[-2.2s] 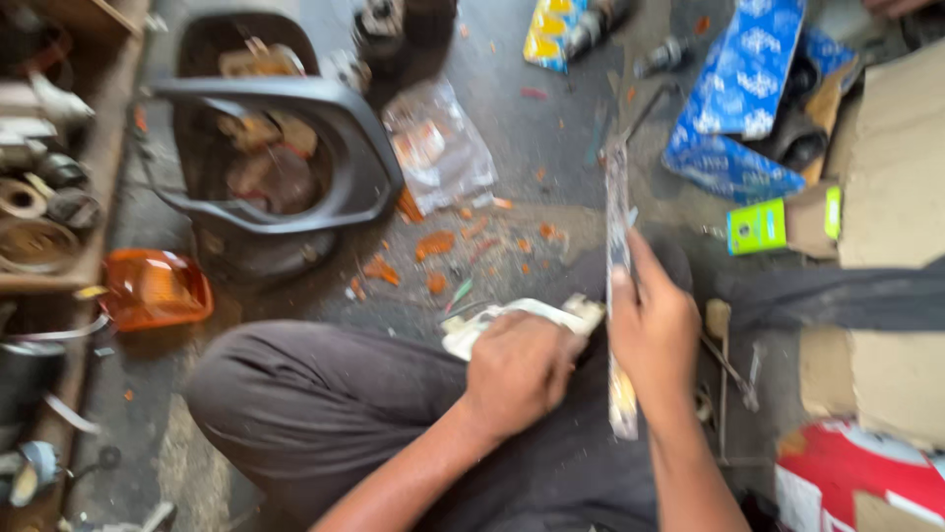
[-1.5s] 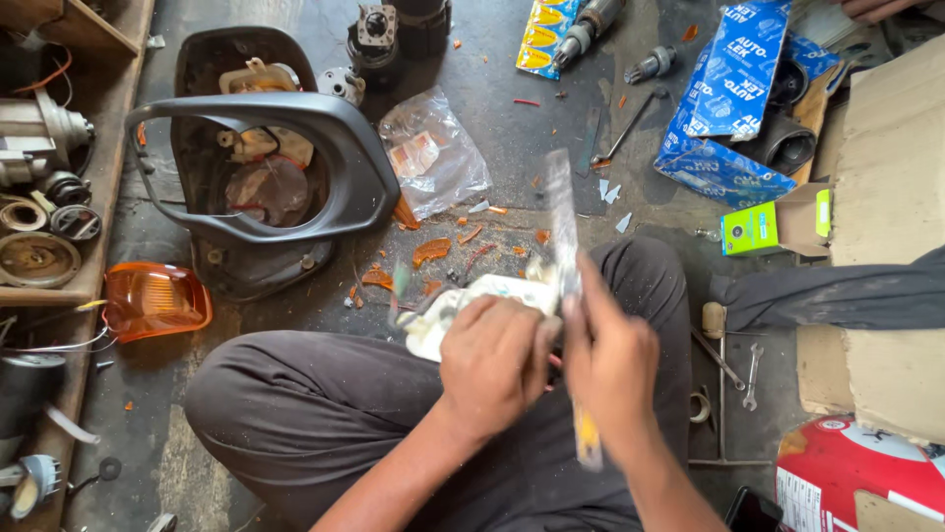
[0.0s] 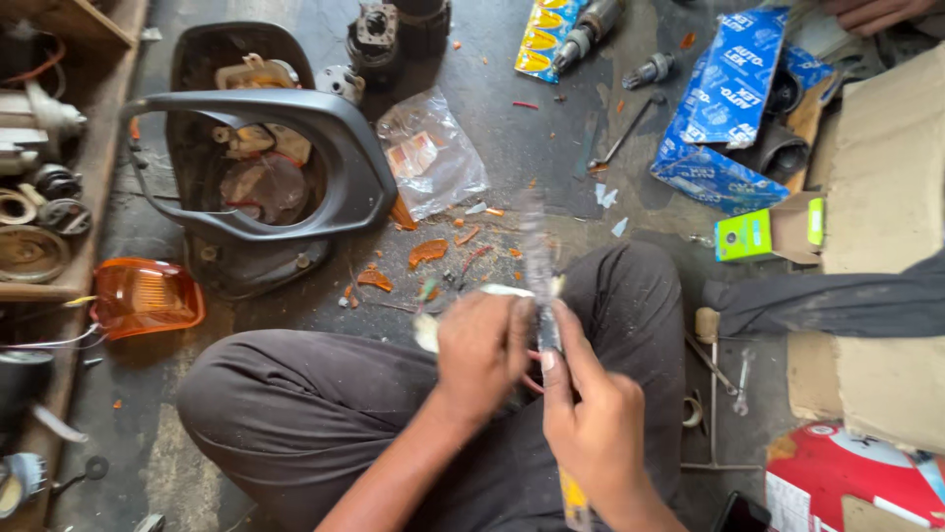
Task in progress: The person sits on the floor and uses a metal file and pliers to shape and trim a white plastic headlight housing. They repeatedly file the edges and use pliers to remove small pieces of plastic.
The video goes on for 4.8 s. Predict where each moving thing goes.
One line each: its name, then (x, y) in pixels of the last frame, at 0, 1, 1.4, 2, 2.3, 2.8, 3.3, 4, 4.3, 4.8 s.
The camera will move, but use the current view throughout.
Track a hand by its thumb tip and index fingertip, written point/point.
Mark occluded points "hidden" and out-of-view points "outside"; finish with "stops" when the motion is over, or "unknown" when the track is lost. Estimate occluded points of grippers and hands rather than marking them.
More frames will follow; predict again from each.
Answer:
flat metal file blade with yellow end: (552, 355) (591, 314) (596, 300) (557, 360) (598, 279) (622, 289) (616, 318) (588, 358) (530, 389) (524, 369)
white plastic headlight housing: (490, 307) (496, 328) (514, 337) (488, 300) (521, 330) (508, 322) (495, 309) (507, 332) (503, 323) (493, 315)
left hand: (529, 305)/(517, 322) (548, 339)/(533, 342) (566, 366)/(560, 361) (484, 288)/(488, 300) (528, 328)/(529, 339) (538, 346)/(538, 346) (519, 309)/(517, 323) (457, 289)/(467, 326) (484, 301)/(486, 320) (481, 300)/(490, 309)
right hand: (556, 337)/(567, 282) (584, 297)/(589, 258) (595, 286)/(603, 249) (558, 362)/(572, 311) (599, 263)/(608, 229) (619, 286)/(635, 236) (615, 307)/(632, 255) (583, 360)/(602, 301) (531, 381)/(538, 325) (536, 358)/(548, 304)

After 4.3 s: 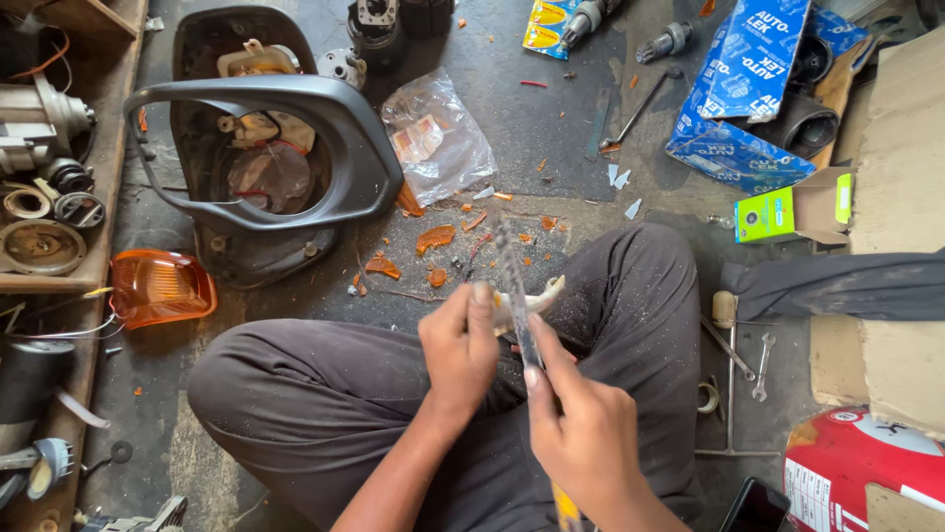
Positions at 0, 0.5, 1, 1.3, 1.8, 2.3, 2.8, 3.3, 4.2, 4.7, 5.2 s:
flat metal file blade with yellow end: (537, 377) (531, 357) (571, 323) (553, 368) (507, 342) (523, 341) (538, 328) (523, 344) (515, 358) (533, 358) (557, 350)
white plastic headlight housing: (509, 310) (499, 302) (499, 308) (502, 318) (523, 309) (505, 304) (512, 291) (529, 300) (528, 302) (528, 289) (536, 308)
left hand: (489, 288)/(492, 307) (486, 287)/(496, 295) (447, 274)/(461, 297) (447, 277)/(466, 304) (461, 283)/(483, 310) (466, 283)/(482, 297) (516, 303)/(502, 271) (474, 278)/(507, 274) (485, 282)/(506, 300) (515, 336)/(507, 277) (549, 355)/(527, 290)
right hand: (538, 369)/(545, 312) (543, 346)/(554, 291) (571, 326)/(582, 277) (550, 368)/(558, 318) (505, 349)/(513, 298) (519, 342)/(529, 294) (534, 344)/(543, 292) (527, 372)/(529, 318) (520, 378)/(521, 329) (539, 375)/(542, 329) (557, 348)/(569, 310)

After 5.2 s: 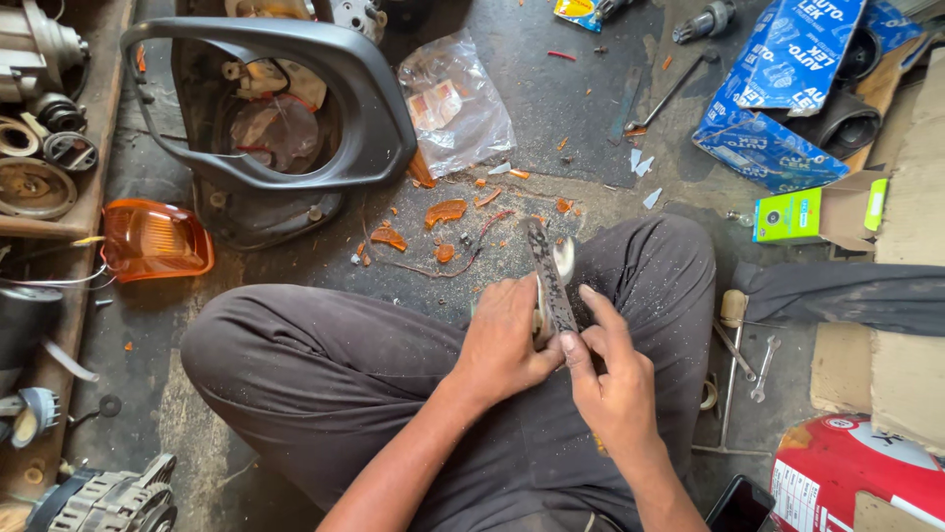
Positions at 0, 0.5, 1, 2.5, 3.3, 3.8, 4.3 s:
flat metal file blade with yellow end: (569, 337) (580, 342) (604, 337) (652, 375) (576, 390) (620, 365) (575, 374)
white plastic headlight housing: (549, 293) (555, 315) (570, 310) (532, 270) (481, 266) (504, 279) (511, 281)
left hand: (558, 341)/(542, 273) (544, 357)/(561, 280) (573, 363)/(577, 293) (534, 325)/(506, 245) (406, 249)/(463, 227) (475, 302)/(498, 239) (516, 300)/(528, 262)
right hand: (569, 335)/(584, 297) (574, 332)/(593, 288) (606, 307)/(623, 268) (649, 337)/(674, 275) (571, 368)/(591, 309) (616, 338)/(650, 285) (566, 344)/(583, 289)

